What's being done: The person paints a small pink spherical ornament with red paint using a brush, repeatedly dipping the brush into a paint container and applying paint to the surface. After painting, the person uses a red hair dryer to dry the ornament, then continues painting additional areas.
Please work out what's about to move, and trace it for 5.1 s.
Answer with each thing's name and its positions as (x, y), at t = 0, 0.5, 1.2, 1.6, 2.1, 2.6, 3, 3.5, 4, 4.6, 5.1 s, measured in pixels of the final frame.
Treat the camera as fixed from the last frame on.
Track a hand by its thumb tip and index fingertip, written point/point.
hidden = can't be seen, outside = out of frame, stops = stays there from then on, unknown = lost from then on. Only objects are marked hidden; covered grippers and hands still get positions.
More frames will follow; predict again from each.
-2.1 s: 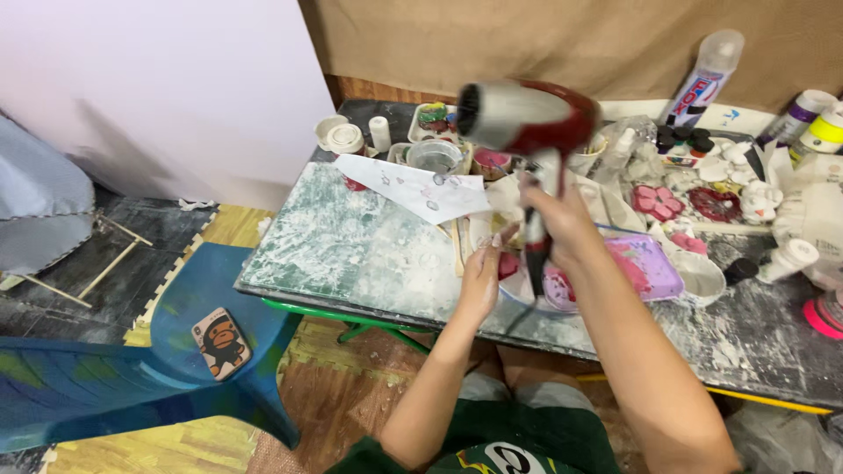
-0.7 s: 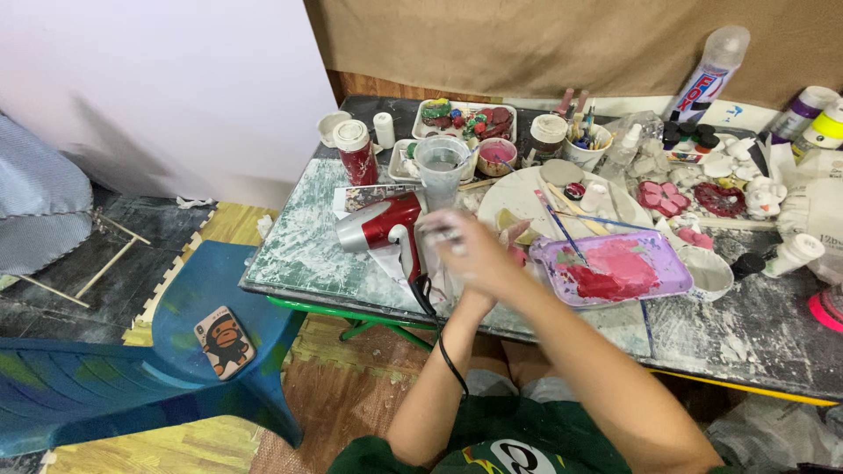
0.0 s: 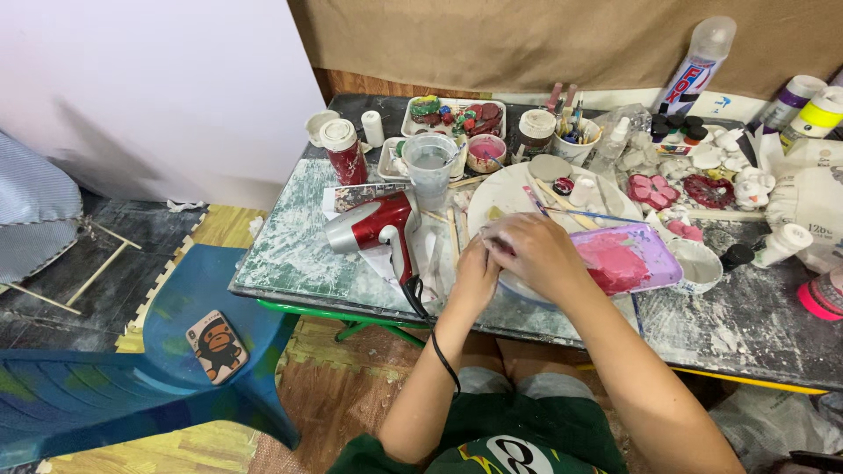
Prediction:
small pink round ornament: (503, 253) (498, 246) (535, 242) (544, 239) (555, 238) (566, 238) (557, 245) (523, 239) (494, 234) (492, 234) (502, 234)
long blue paintbrush with pink tip: (539, 205) (539, 205) (539, 205) (539, 205) (539, 205) (539, 205) (539, 205) (539, 205) (539, 205) (565, 188) (684, 241)
left hand: (497, 246)/(500, 233) (474, 255)/(474, 229) (470, 281)/(464, 273) (452, 300)/(456, 287) (400, 296)/(390, 292) (428, 267)/(423, 255) (511, 213)/(549, 208) (504, 221)/(526, 210) (477, 219)/(501, 196) (472, 218)/(493, 197) (480, 220)/(500, 200)
right hand: (489, 248)/(492, 236) (524, 227)/(522, 220) (565, 200)/(559, 196) (585, 196)/(576, 192) (600, 192)/(591, 188) (607, 194)/(600, 188) (591, 185)/(574, 193) (531, 198)/(530, 192) (574, 209)/(572, 202) (572, 228)/(572, 208) (683, 266)/(677, 257)

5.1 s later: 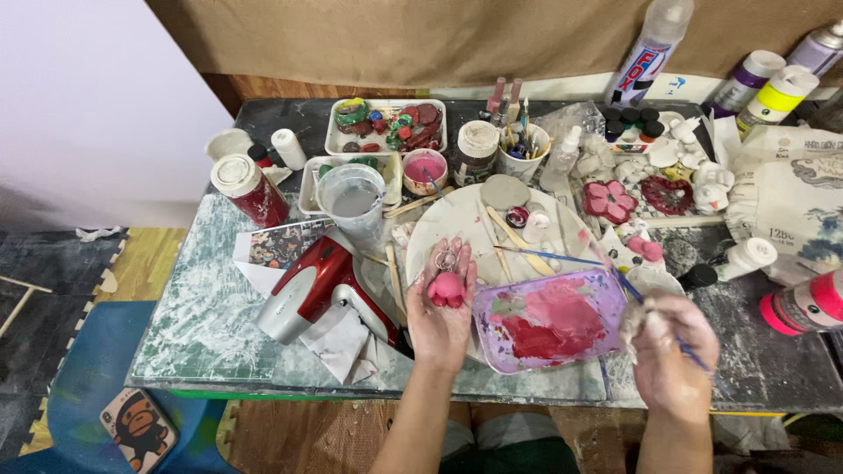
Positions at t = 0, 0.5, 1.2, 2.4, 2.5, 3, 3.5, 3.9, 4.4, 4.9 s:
small pink round ornament: (447, 290) (450, 296) (489, 310) (494, 317) (498, 319) (490, 317) (490, 316) (492, 320) (496, 323) (496, 327)
long blue paintbrush with pink tip: (659, 319) (670, 350) (604, 368) (616, 374) (636, 369) (612, 312) (589, 360) (596, 368) (614, 387) (622, 389)
left hand: (418, 276)/(442, 244) (421, 280)/(443, 246) (463, 289)/(486, 263) (468, 296)/(492, 267) (471, 299)/(493, 267) (460, 296)/(486, 262) (458, 294)/(482, 264) (460, 301)/(481, 266) (464, 303)/(484, 270) (471, 308)/(485, 273)
right hand: (656, 323)/(648, 311) (653, 345)/(662, 350) (590, 366)/(609, 355) (603, 370)/(623, 359) (612, 356)/(639, 351) (596, 299)/(558, 281) (577, 351)/(589, 355) (578, 354)/(589, 357) (586, 366)/(598, 370) (599, 366)/(619, 367)

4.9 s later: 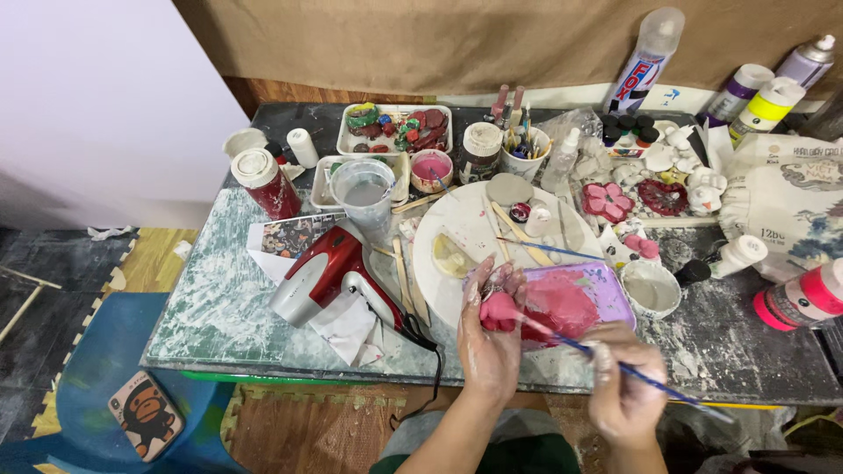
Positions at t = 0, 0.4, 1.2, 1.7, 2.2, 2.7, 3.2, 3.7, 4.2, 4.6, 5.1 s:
small pink round ornament: (498, 312) (504, 324) (513, 363) (512, 364) (514, 366) (512, 363) (521, 383) (525, 384) (527, 380) stops
long blue paintbrush with pink tip: (616, 365) (636, 370) (665, 444) (668, 431) (663, 431) (683, 458) (659, 453) (708, 432) (703, 448) (711, 436) (669, 473)
left hand: (474, 293)/(488, 261) (478, 306)/(495, 268) (486, 338)/(508, 297) (489, 332)/(508, 297) (491, 338)/(517, 305) (487, 337)/(512, 304) (490, 356)/(517, 316) (500, 360)/(523, 316) (499, 356)/(522, 314) (498, 350)/(523, 314) (494, 352)/(513, 310)
right hand: (596, 350)/(615, 350) (622, 356)/(632, 360) (640, 421)/(656, 426) (652, 410)/(662, 419) (642, 417)/(658, 417) (676, 438)/(691, 439) (624, 425)/(643, 438) (674, 397)/(690, 412) (651, 407)/(668, 430) (676, 399)/(696, 414) (621, 438)/(639, 447)

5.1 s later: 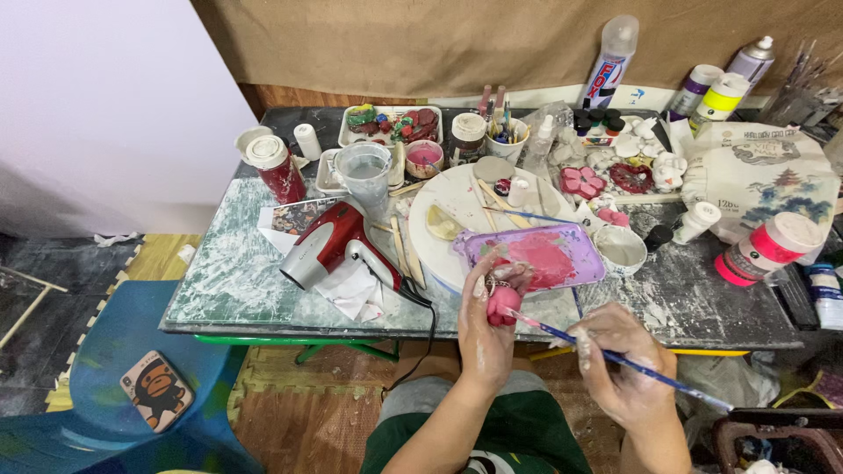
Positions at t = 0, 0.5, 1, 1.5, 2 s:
small pink round ornament: (502, 307) (497, 307) (497, 302) (467, 290) (436, 279)
long blue paintbrush with pink tip: (619, 359) (638, 319) (613, 343) (671, 291) (646, 262)
left hand: (478, 286)/(493, 254) (474, 285)/(494, 253) (474, 278)/(492, 250) (444, 276)/(462, 244) (417, 270)/(427, 240)
right hand: (582, 340)/(595, 342) (617, 298)/(628, 310) (586, 328)/(603, 332) (669, 280)/(662, 297) (640, 256)/(646, 260)

